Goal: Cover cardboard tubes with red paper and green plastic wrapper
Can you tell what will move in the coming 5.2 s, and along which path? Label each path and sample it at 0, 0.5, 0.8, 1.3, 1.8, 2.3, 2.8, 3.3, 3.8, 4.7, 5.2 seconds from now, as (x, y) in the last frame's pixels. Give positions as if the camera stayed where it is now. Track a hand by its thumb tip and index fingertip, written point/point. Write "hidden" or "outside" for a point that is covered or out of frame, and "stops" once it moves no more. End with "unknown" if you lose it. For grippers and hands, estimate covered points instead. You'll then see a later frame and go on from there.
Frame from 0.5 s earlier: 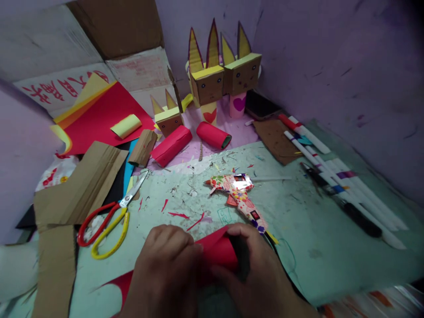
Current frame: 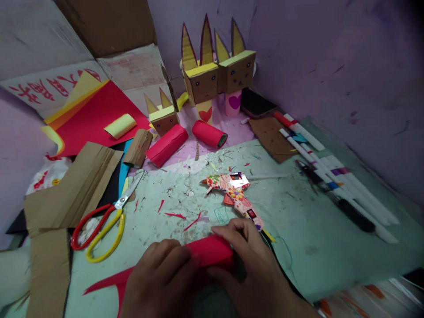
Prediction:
red paper sheet with attached tube: (192, 263) (169, 271) (182, 271) (186, 269) (191, 269) (190, 268) (187, 275) (170, 302) (153, 305) hidden outside
right hand: (218, 262)/(212, 231) (218, 258)/(213, 251) (218, 261)/(213, 253) (216, 266)/(220, 248) (230, 268)/(233, 279) (226, 259)/(232, 280) (224, 261)/(238, 270) (219, 270)/(232, 258) (215, 281)/(229, 247) (222, 306)/(222, 262) (212, 279)/(219, 260)

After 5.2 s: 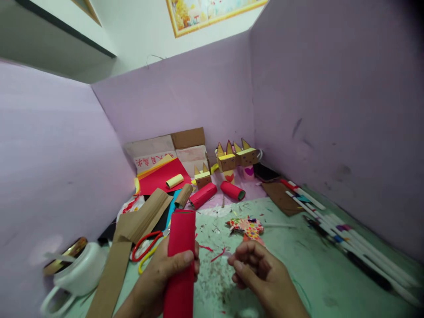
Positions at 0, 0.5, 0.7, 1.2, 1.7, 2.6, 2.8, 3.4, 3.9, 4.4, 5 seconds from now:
red paper sheet with attached tube: (180, 274) (188, 245) (186, 242) (190, 248) (184, 240) (177, 229) (182, 233) (190, 236) (189, 236) (180, 239) (192, 256)
short red tube with green lining: (233, 191) (228, 187) (225, 180) (205, 214) (206, 212) (203, 216) (205, 218) (210, 220) (209, 220) (200, 211) (205, 213)
left hand: (197, 253)/(199, 251) (185, 214)/(194, 219) (179, 210)/(192, 217) (188, 213)/(194, 201) (190, 226)/(191, 206) (191, 238)/(189, 205) (195, 243)/(192, 209) (202, 248)/(193, 219) (204, 247)/(193, 218) (187, 220)/(189, 202) (192, 210)/(200, 207)
right hand: (233, 256)/(238, 258) (227, 185)/(229, 183) (218, 189)/(220, 187) (202, 205)/(198, 204) (204, 213)/(198, 200) (204, 222)/(194, 203) (200, 234)/(191, 207) (194, 241)/(192, 211) (194, 241)/(192, 212) (192, 220)/(193, 205) (197, 210)/(198, 207)

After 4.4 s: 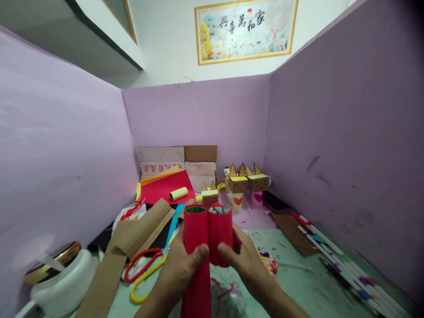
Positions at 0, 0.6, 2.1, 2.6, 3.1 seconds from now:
red paper sheet with attached tube: (197, 265) (202, 288) (179, 282) (207, 273) (199, 295)
short red tube with green lining: (221, 234) (220, 237) (243, 208) (246, 216) (246, 216)
left hand: (210, 243)/(205, 221) (208, 231)/(211, 228) (191, 229)/(191, 232) (229, 295)/(227, 263) (210, 309)/(231, 279)
right hand: (215, 244)/(209, 226) (215, 232)/(211, 228) (238, 218)/(239, 206) (234, 257)/(231, 242) outside/(230, 312)

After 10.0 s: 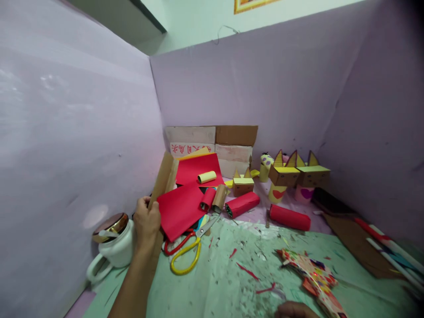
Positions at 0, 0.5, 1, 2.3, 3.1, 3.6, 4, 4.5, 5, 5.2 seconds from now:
short red tube with green lining: (290, 217) (290, 217) (290, 217) (290, 217) (290, 217) (290, 216) (284, 211) (252, 293) (238, 313) (234, 304)
wide creased cardboard piece: (162, 181) (217, 191) (256, 294) (247, 295) outside (232, 266) (231, 269) (239, 277) (237, 279) (239, 273)
left hand: (154, 202)/(153, 199) (207, 226)/(202, 223) (257, 284)/(253, 266) unknown

